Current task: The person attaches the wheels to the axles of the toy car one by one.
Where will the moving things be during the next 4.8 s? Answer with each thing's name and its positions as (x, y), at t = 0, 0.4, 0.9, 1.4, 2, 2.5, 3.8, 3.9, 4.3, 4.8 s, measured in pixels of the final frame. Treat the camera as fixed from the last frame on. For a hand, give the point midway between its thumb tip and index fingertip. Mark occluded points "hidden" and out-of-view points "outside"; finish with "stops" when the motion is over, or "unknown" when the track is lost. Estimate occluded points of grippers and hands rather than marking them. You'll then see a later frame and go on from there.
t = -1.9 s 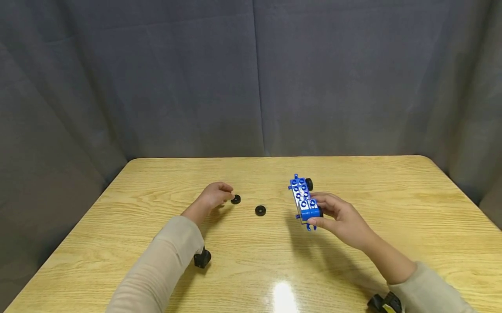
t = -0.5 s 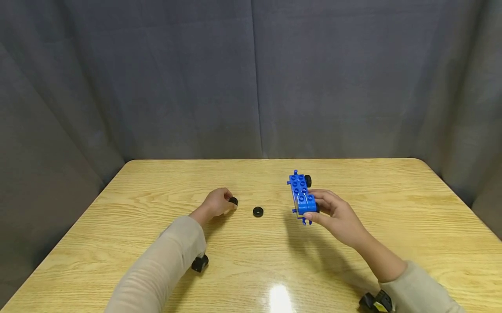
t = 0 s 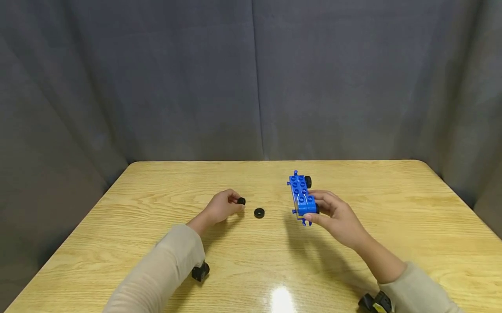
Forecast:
blue toy car: (302, 197) (303, 197) (301, 198) (302, 199) (301, 199) (301, 200) (299, 204) (300, 206) (297, 205) (291, 194)
black toy wheel: (241, 201) (250, 199) (256, 201) (267, 206) (279, 211) (284, 214) (283, 217) (284, 217) (283, 219) (280, 210)
left hand: (245, 200) (254, 199) (259, 199) (268, 203) (280, 209) (285, 211) (284, 216) (285, 217) (285, 219) (282, 209)
right hand: (302, 201) (304, 201) (302, 204) (303, 204) (302, 204) (301, 205) (299, 211) (299, 212) (297, 213) (291, 203)

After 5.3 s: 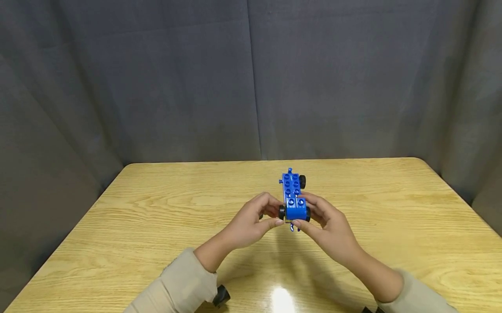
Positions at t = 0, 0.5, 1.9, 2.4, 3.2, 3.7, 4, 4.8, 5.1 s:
blue toy car: (293, 197) (296, 199) (303, 201) (302, 201) (300, 202) stops
black toy wheel: (282, 212) (284, 214) (292, 217) (290, 216) (289, 217) stops
left hand: (283, 211) (285, 213) (258, 209) (255, 210) (259, 211) (260, 215) (260, 216) (262, 210) (263, 207)

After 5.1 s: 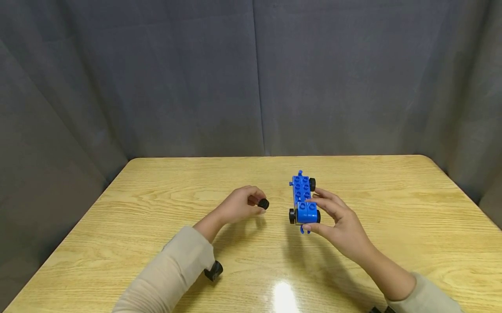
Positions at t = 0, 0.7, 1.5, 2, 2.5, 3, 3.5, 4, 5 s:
blue toy car: (304, 201) (302, 203) (301, 206) (300, 206) (300, 208) (299, 209) (298, 211) (296, 213) (293, 212)
black toy wheel: (292, 217) (291, 219) (289, 222) (288, 223) (288, 224) (287, 226) (287, 228) (285, 232) (286, 233)
black toy wheel: (264, 203) (269, 199) (275, 191) (280, 189) (283, 189) (282, 190) (282, 192) (283, 195) (276, 198)
left hand: (266, 203) (271, 197) (276, 190) (281, 188) (283, 187) (283, 191) (283, 193) (283, 195) (276, 185)
right hand: (302, 211) (301, 214) (300, 217) (299, 218) (299, 220) (298, 222) (298, 225) stops

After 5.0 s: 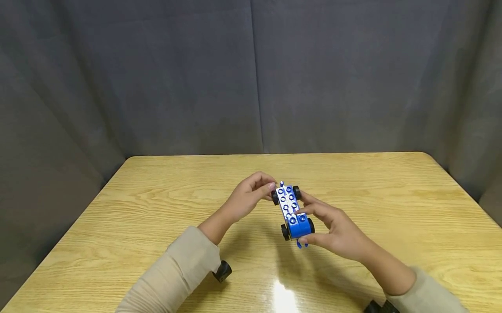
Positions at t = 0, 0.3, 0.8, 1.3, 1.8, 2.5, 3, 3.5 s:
black toy wheel: (285, 232) (285, 235) (291, 236) (296, 237) (299, 231) (306, 225) stops
black toy wheel: (275, 197) (272, 201) (270, 204) (273, 207) (271, 208) (274, 214) (278, 218) (277, 223)
left hand: (275, 183) (277, 183) (275, 186) (276, 189) (271, 191) (269, 199) (271, 207) (271, 212)
right hand: (295, 225) (295, 225) (299, 222) (299, 224) (302, 214) (307, 207) stops

